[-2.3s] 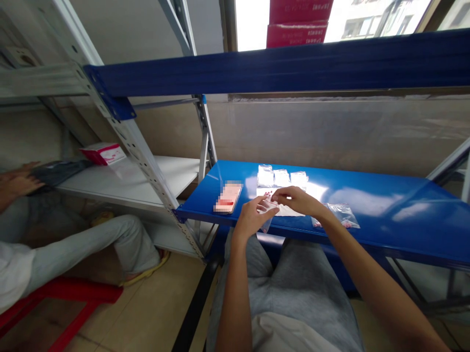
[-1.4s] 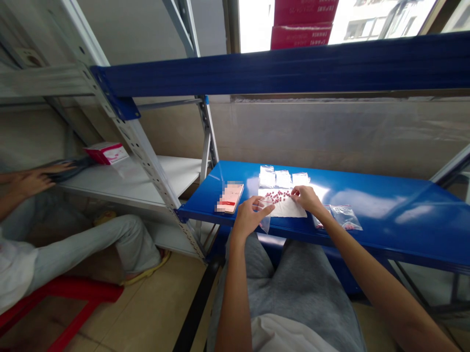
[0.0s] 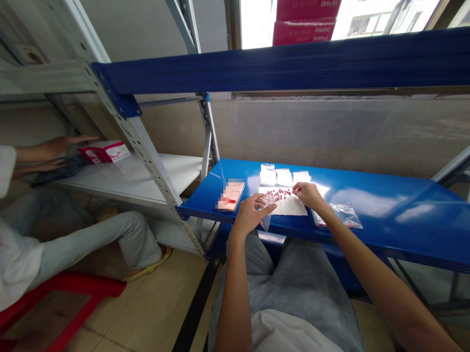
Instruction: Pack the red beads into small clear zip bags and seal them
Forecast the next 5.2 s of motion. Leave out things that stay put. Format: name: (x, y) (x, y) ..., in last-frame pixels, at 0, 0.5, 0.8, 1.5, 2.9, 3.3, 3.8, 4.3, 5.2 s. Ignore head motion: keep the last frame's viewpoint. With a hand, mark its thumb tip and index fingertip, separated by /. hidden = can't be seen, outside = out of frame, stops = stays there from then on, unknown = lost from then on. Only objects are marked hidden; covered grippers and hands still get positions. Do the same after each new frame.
small clear zip bag: (265, 215) (264, 215) (266, 215) (266, 214) (265, 214) (266, 215) (267, 210) (269, 206) (278, 206)
left hand: (276, 205)/(268, 198) (275, 205)/(267, 197) (276, 206)/(269, 198) (277, 206)/(270, 197) (275, 206)/(268, 198) (277, 206)/(271, 197) (269, 201)/(268, 196) (264, 194)/(265, 195) (276, 197)/(274, 197)
right hand: (294, 191)/(292, 192) (292, 193)/(291, 194) (291, 190)/(291, 192) (281, 192)/(277, 196) (284, 194)/(283, 195) (272, 198)/(272, 204) (276, 203)/(276, 204) (276, 199)/(277, 201) (280, 197)/(282, 202)

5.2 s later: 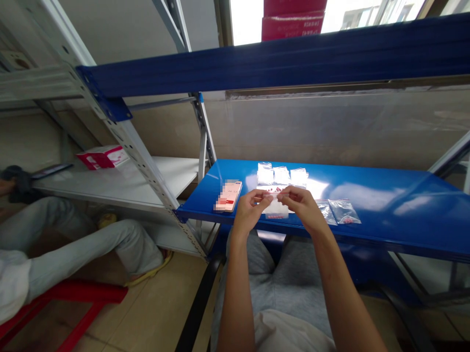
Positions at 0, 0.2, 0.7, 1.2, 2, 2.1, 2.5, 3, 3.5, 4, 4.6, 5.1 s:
small clear zip bag: (275, 205) (277, 208) (276, 209) (274, 200) (365, 199) (374, 204) (371, 213) stops
small clear zip bag: (298, 177) (298, 177) (298, 177) (298, 177) (298, 177) (298, 177) (298, 177) (298, 177) (301, 175) (307, 165) (289, 203) (281, 201)
left hand: (273, 196)/(271, 196) (274, 196)/(273, 197) (273, 197)/(274, 198) (273, 200)/(273, 199) (352, 208)/(357, 202) (360, 211)/(364, 207) (355, 206)/(357, 201) (299, 181)/(300, 179) (300, 180)/(304, 181) (300, 170)/(295, 164) (282, 207)/(286, 199) (290, 207)/(278, 186)
right hand: (277, 196)/(279, 201) (275, 198)/(278, 202) (274, 197)/(280, 203) (278, 198)/(278, 193) (368, 200)/(372, 195) (376, 204)/(381, 200) (374, 208)/(380, 206) (307, 176)/(309, 176) (307, 183)/(306, 180) (311, 173)/(311, 173) (295, 198)/(296, 193) (282, 199)/(288, 206)

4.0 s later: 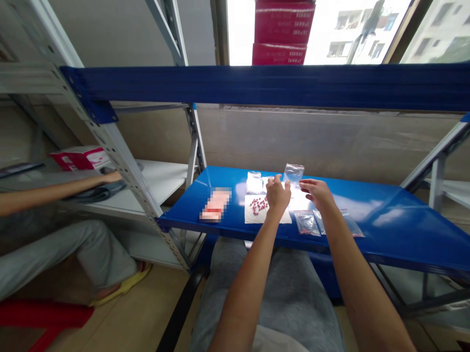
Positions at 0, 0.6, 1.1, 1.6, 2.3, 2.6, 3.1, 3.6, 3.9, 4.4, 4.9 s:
small clear zip bag: (293, 177) (274, 214) (266, 212) (263, 213) (248, 215) (241, 215) (240, 215) (246, 217) (244, 218) (240, 218) (245, 218)
left hand: (287, 181)/(282, 175) (268, 217)/(272, 210) (276, 218)/(265, 197) (273, 213)/(265, 200) (256, 217)/(249, 205) (250, 219)/(244, 206) (249, 220)/(244, 207) (257, 223)/(253, 208) (255, 222)/(249, 208) (250, 221)/(244, 208) (257, 223)/(251, 207)
right hand: (298, 184)/(298, 184) (280, 208)/(282, 204) (268, 209)/(274, 216) (267, 209)/(271, 219) (270, 212)/(269, 213) (263, 212)/(259, 212) (260, 213)/(257, 214) (255, 210)/(255, 216) (261, 210)/(258, 210) (259, 212)/(257, 214) (255, 208)/(254, 216)

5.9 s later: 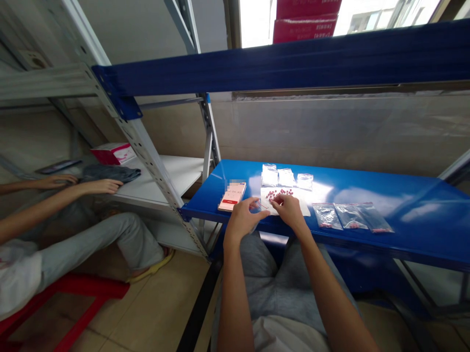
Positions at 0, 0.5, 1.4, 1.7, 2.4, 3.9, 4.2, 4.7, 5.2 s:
small clear zip bag: (255, 210) (256, 220) (253, 219) (253, 218) (255, 219) (252, 219) (252, 218) (256, 219) (265, 215)

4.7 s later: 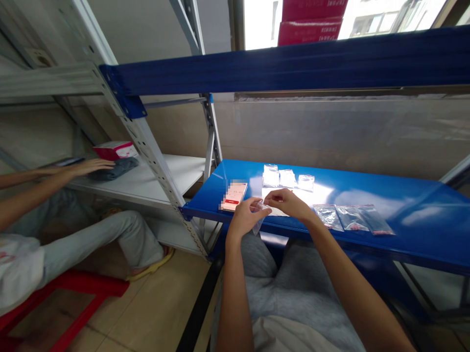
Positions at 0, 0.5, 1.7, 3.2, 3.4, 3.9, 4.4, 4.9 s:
small clear zip bag: (258, 219) (267, 216) (282, 206) (286, 211) (287, 214) (285, 212) (310, 213) (364, 206)
left hand: (271, 210)/(265, 201) (275, 209)/(269, 198) (278, 198)/(272, 194) (284, 202)/(281, 203) (285, 204)/(282, 204) (285, 202)/(284, 202) (302, 201)/(299, 198) (359, 208)/(355, 195)
right hand: (266, 199)/(266, 205) (276, 206)/(276, 211) (289, 199)/(289, 191) (287, 201)/(288, 205) (285, 204)/(285, 207) (286, 202)/(285, 207) (309, 201)/(304, 199) (371, 206)/(372, 206)

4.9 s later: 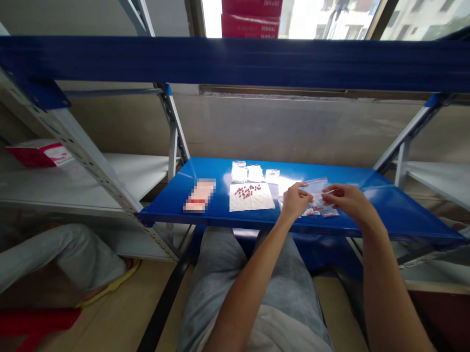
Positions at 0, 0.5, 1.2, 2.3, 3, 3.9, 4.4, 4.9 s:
small clear zip bag: (315, 196) (346, 201) (342, 206) (336, 206) (344, 209) stops
small clear zip bag: (272, 176) (272, 176) (272, 176) (272, 176) (272, 176) (273, 178) (279, 175) (261, 199)
left hand: (313, 198)/(310, 186) (340, 204)/(337, 192) (333, 206)/(329, 204) (327, 215)/(322, 211) (214, 190)/(203, 181) (241, 185)/(240, 177) (275, 182)/(271, 173) (257, 196)/(256, 188)
right hand: (321, 195)/(323, 195) (350, 204)/(352, 206) (346, 203)/(345, 199) (330, 208)/(328, 206) (253, 193)/(250, 193) (273, 175)/(275, 170) (283, 173)/(285, 173) (268, 190)/(270, 194)

